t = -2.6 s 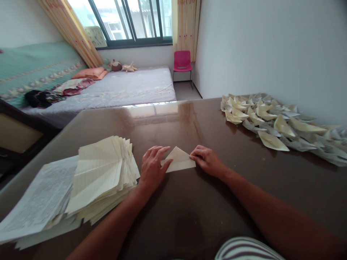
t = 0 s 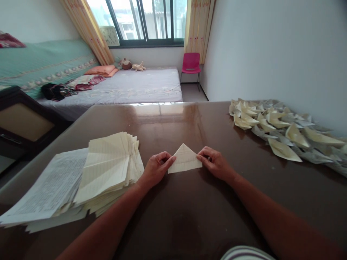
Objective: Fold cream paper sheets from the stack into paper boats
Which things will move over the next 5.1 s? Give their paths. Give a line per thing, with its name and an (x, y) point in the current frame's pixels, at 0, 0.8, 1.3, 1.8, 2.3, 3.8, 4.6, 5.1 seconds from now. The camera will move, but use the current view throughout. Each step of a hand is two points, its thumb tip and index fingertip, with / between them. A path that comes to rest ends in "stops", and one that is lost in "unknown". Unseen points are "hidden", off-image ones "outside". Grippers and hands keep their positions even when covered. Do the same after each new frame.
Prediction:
left hand: (176, 158)/(171, 165) (178, 158)/(176, 164) (179, 165)/(184, 155) (174, 160)/(178, 158) (171, 162)/(181, 160) (176, 158)/(175, 160) (180, 169)/(188, 161) (178, 170)/(182, 162)
right hand: (198, 156)/(199, 162) (201, 150)/(202, 157) (198, 166)/(195, 165) (197, 160)/(198, 150) (198, 162)/(198, 162) (193, 152)/(196, 153) (193, 156)/(187, 150) (203, 163)/(196, 156)

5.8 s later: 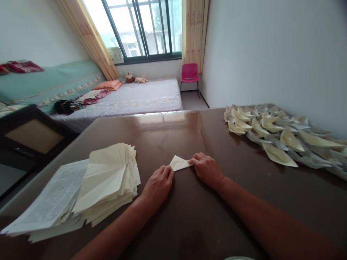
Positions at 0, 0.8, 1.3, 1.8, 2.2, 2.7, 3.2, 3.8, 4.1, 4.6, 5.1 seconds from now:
folded cream paper sheet: (179, 163) (182, 161) (182, 160) (184, 162) (183, 163) (181, 167) (182, 166) (182, 163) (185, 152) stops
left hand: (169, 179)/(173, 170) (178, 171)/(181, 164) (179, 171)/(183, 164) (181, 165)/(184, 156) (184, 166)/(184, 158) (184, 167)/(181, 162) (187, 164)/(186, 162) (179, 158)/(180, 152) (172, 153)/(172, 150) (173, 154)/(171, 154) (174, 152)/(173, 151)
right hand: (195, 165)/(189, 164) (197, 163)/(190, 163) (197, 163)/(189, 162) (191, 163)/(188, 162) (190, 162)/(189, 161) (190, 163)/(188, 161) (189, 163)/(189, 165) (192, 159)/(195, 164) (197, 153)/(198, 158) stops

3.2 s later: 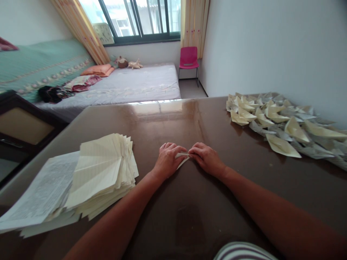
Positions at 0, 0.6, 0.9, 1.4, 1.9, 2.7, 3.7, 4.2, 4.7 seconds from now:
folded cream paper sheet: (182, 157) (182, 154) (185, 144) (184, 143) (185, 141) (185, 141) (182, 146) (182, 148) (180, 152)
left hand: (187, 156)/(186, 154) (179, 150)/(180, 143) (171, 144)/(171, 141) (173, 145)/(171, 145) (174, 144)/(173, 142) (175, 145)/(174, 146) (175, 144)/(167, 156) (176, 146)/(168, 158) (177, 146)/(173, 161)
right hand: (190, 154)/(189, 156) (193, 150)/(195, 155) (197, 144)/(199, 149) (197, 144)/(199, 149) (198, 144)/(200, 149) (198, 144)/(200, 148) (194, 149)/(197, 156) (191, 151)/(189, 140) (188, 158)/(183, 152)

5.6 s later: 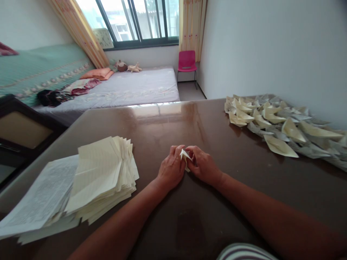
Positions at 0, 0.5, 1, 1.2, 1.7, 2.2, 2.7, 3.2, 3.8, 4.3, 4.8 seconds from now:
folded cream paper sheet: (185, 157) (186, 159) (190, 164) stops
left hand: (183, 158)/(185, 148) (182, 160)/(184, 150) (185, 166)/(187, 147) (181, 164)/(184, 146) (178, 164)/(184, 162) (180, 166)/(186, 166) (182, 167)/(189, 167) (182, 175)/(194, 171) (187, 171)/(190, 168) (185, 169)/(188, 166) (184, 166)/(185, 165)
right hand: (188, 161)/(186, 152) (191, 160)/(190, 156) (192, 161)/(187, 156) (192, 160)/(186, 155) (195, 162)/(190, 158) (201, 158)/(192, 159) (190, 159)/(189, 158) (191, 156)/(187, 154) (196, 163)/(187, 154) (198, 162)/(188, 154) (195, 164)/(189, 161)

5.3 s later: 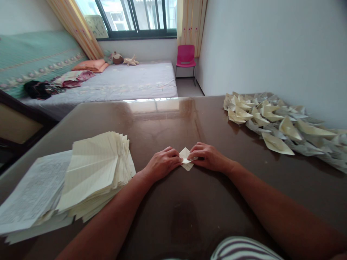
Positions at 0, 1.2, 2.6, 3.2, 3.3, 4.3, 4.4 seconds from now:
folded cream paper sheet: (187, 159) (187, 160) (186, 160) (189, 163) (189, 163) (186, 154) (188, 152)
left hand: (182, 164)/(183, 163) (180, 156)/(182, 152) (175, 163)/(177, 164) (185, 163)/(183, 165) (185, 163)/(182, 165) (180, 150)/(179, 148) (181, 151)/(178, 147)
right hand: (192, 162)/(189, 162) (188, 152)/(190, 153) (193, 156)/(194, 158) (190, 157)/(194, 156) (190, 157)/(193, 156) (185, 162)/(187, 151) (185, 159)/(188, 154)

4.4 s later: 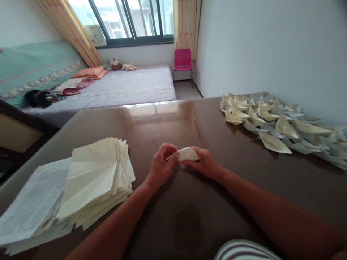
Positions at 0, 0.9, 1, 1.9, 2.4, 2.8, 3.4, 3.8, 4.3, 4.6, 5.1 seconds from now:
folded cream paper sheet: (187, 155) (183, 154) (183, 154) (183, 154) (183, 154) (182, 153) (183, 154) (183, 153) (179, 151) (180, 151) (183, 154)
left hand: (179, 154)/(176, 151) (179, 159)/(177, 163) (178, 156)/(175, 161) (179, 156)/(179, 157) (178, 157)/(181, 155) (179, 165)/(182, 159) (177, 165)/(179, 160) (176, 161)/(179, 158) (176, 158)/(175, 148) (176, 157)/(176, 149) (182, 158)/(181, 151)
right hand: (184, 162)/(186, 157) (190, 156)/(189, 158) (189, 154)/(191, 156) (186, 152)/(192, 152) (186, 152)/(192, 153) (189, 157)/(184, 156) (198, 162)/(193, 158) (188, 156)/(188, 151) (189, 156)/(188, 155) (189, 156)/(189, 156) (188, 153)/(188, 158)

